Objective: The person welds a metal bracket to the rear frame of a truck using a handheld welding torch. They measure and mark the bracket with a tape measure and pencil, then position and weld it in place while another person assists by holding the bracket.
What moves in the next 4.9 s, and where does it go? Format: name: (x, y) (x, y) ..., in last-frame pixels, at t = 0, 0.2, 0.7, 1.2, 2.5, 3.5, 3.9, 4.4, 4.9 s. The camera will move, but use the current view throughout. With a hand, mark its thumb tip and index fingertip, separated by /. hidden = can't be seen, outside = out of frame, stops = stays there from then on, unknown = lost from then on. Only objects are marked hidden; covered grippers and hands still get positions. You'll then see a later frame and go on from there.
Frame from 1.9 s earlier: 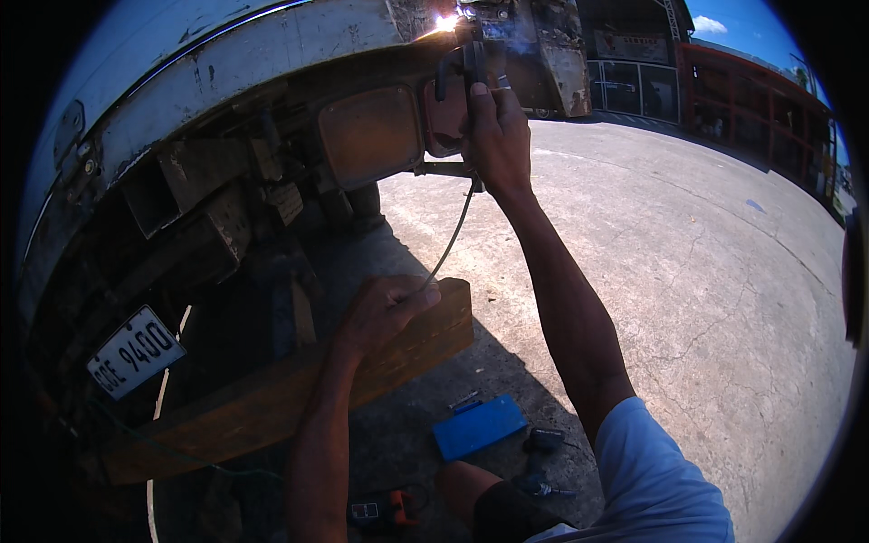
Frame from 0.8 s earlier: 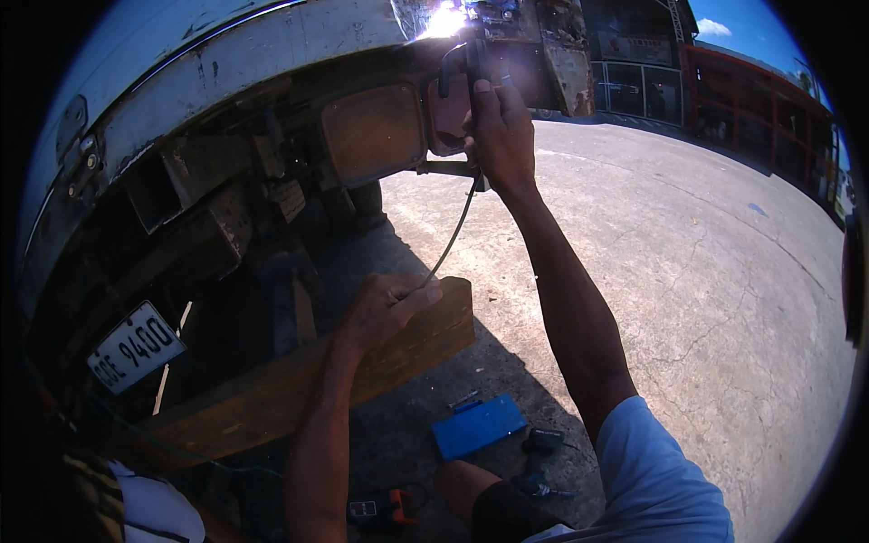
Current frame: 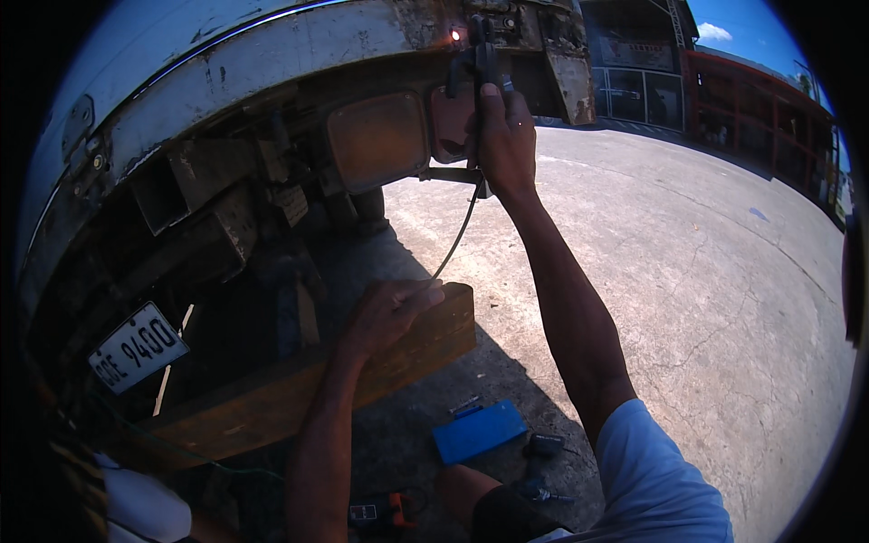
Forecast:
right hand: (490, 86)/(480, 106) (486, 85)/(479, 105) (481, 87)/(475, 100) (480, 86)/(474, 94) (477, 80)/(473, 97) (484, 77)/(477, 98) (491, 69)/(484, 91) (481, 71)/(478, 92) (481, 69)/(475, 92)

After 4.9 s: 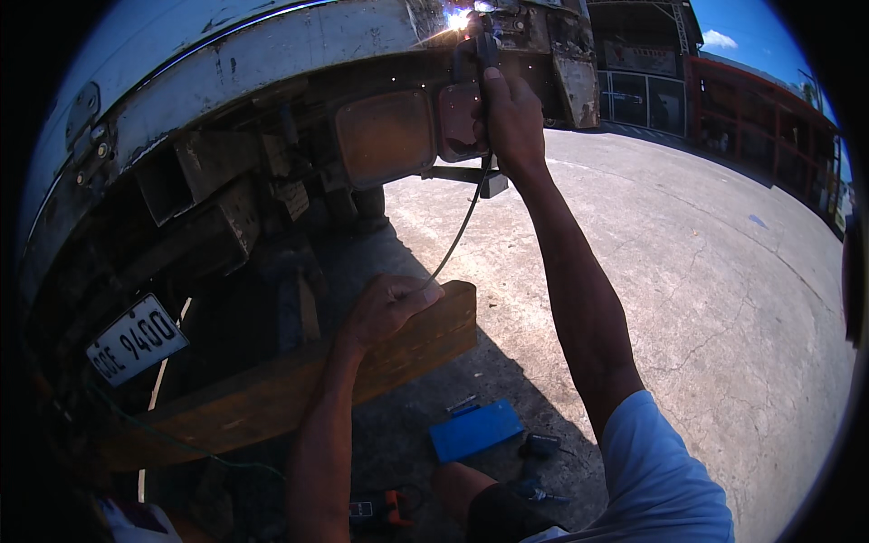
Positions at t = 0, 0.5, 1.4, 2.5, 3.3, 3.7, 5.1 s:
black welding electrode holder: (486, 53) (485, 52) (484, 50) (490, 55) (481, 49) (482, 49) (628, 310)
left hand: (434, 293)/(438, 293) (433, 291)/(437, 294) (432, 290)/(437, 292) (436, 294)/(441, 293) (435, 287)/(441, 286) (435, 285)/(441, 285) (452, 274)/(433, 292)
right hand: (491, 70)/(483, 93) (489, 68)/(482, 92) (485, 67)/(481, 88) (496, 71)/(488, 93) (488, 63)/(479, 84) (485, 62)/(477, 82) (620, 337)/(622, 332)

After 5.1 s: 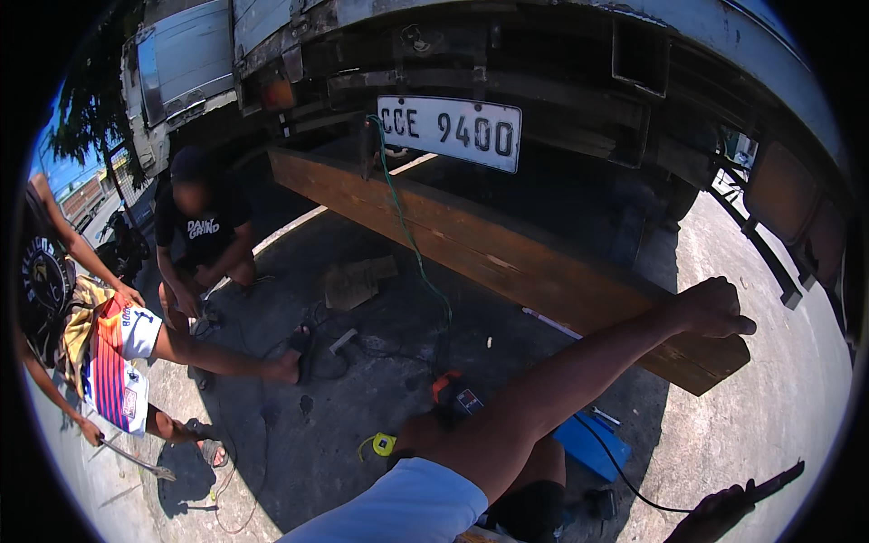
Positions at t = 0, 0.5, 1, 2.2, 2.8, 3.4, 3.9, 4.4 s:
black welding electrode holder: (763, 489) (701, 485) (615, 478) (572, 438) (554, 399) (532, 414) (561, 383) (521, 445)
left hand: (746, 335)/(720, 332) (717, 312)/(698, 306) (703, 297)/(677, 297) (686, 289)/(693, 286) (697, 330)/(672, 315) (685, 343)/(654, 328) (692, 327)/(650, 322) (695, 316)/(642, 326)
right hand: (743, 499)/(747, 497) (649, 483)/(648, 487) (595, 479)/(602, 472) (566, 437)/(553, 444) (537, 411)/(558, 401) (533, 423)/(544, 407) (544, 397)/(567, 366) (546, 461)/(543, 431)

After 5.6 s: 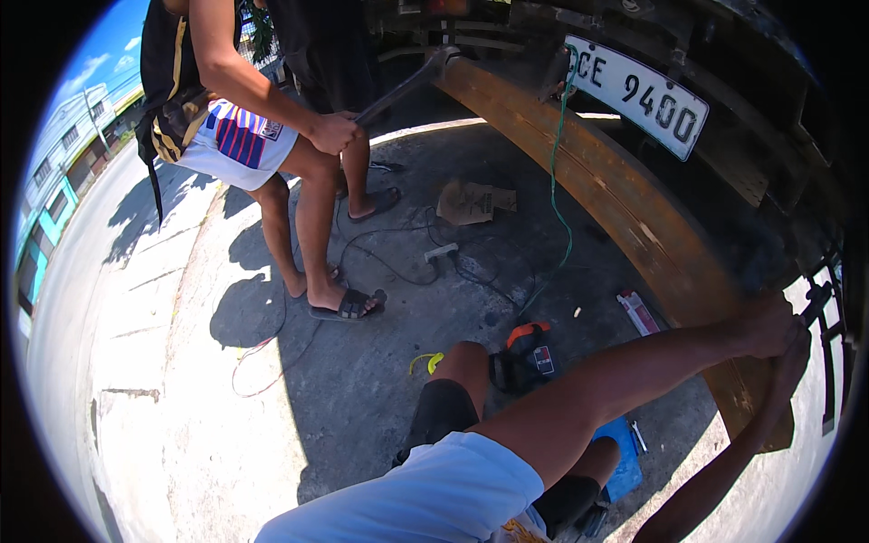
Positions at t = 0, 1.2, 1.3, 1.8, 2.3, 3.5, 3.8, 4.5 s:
black welding electrode holder: (812, 310) hidden hidden hidden hidden hidden (809, 357) (630, 397)
left hand: (785, 332)/(769, 333) (357, 326)/(359, 330) (386, 347)/(387, 350) (418, 388)/(417, 391) (437, 394)/(435, 394) (438, 373)/(433, 357) stops

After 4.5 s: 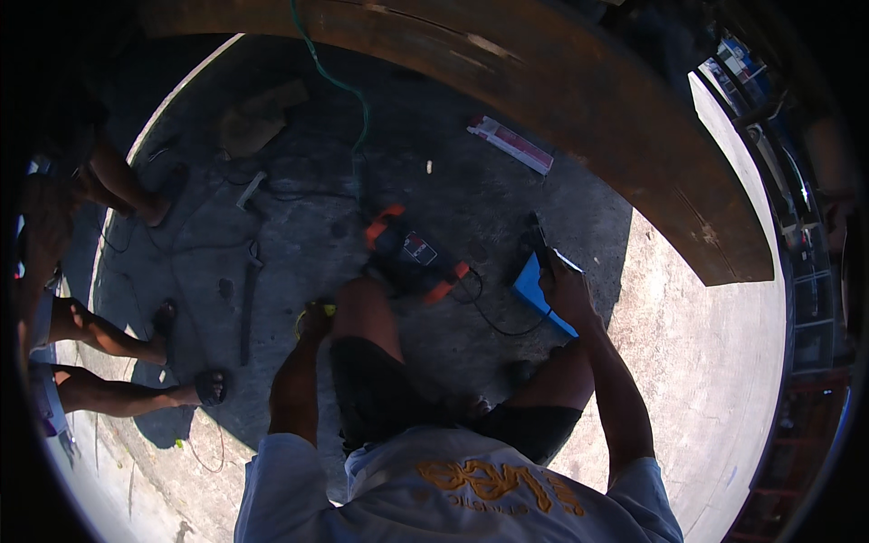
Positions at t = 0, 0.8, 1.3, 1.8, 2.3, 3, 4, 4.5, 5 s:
yellow tape measure: (322, 312) (306, 361) (336, 354) (395, 366) (432, 404) (436, 405) (619, 315) (625, 313) (717, 370)
yellow pencil: hidden hidden hidden hidden (375, 170) (624, 196) (732, 138) (624, 299) (674, 347)
flat metal bracket plate: hidden (83, 144) (83, 144) (83, 144) (83, 144) (605, 191) (705, 116) (686, 121) (686, 121)
left hand: (336, 316)/(319, 302) (264, 347)/(313, 343) (301, 328)/(346, 329) (398, 367)/(405, 330) (433, 392)/(428, 379) (423, 388)/(434, 383) (584, 258)/(586, 254) (606, 354)/(590, 300) (690, 436)/(661, 366)
right hand: (541, 274)/(547, 254) (587, 312)/(569, 286) unknown

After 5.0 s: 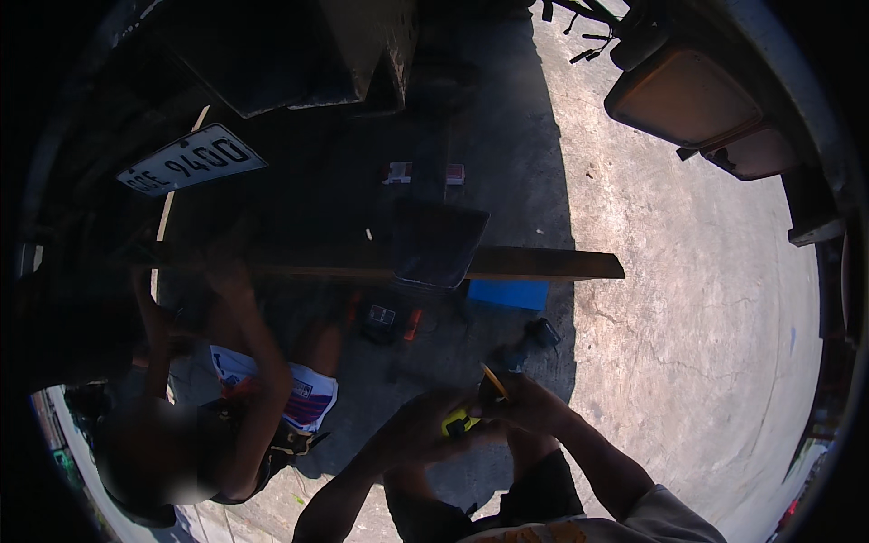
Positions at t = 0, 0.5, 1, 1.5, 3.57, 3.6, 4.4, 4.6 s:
yellow tape measure: (459, 424) (326, 223) (362, 190) (367, 191) (373, 201) (374, 197) stops
yellow pencil: (494, 381) (563, 213) (518, 191) (512, 195) (521, 206) (518, 202) (515, 212) (512, 212)
left hand: (482, 444)/(476, 400) (338, 235)/(344, 209) (377, 203)/(377, 189) (384, 206)/(383, 184) (385, 212)/(382, 191) (386, 210)/(381, 190) stops
right hand: (469, 408)/(478, 401) (529, 220)/(536, 233) (484, 205)/(496, 219) (485, 210)/(491, 219) (506, 211)/(503, 203) (499, 213)/(496, 205) (495, 204)/(490, 198) (494, 205)/(490, 198)

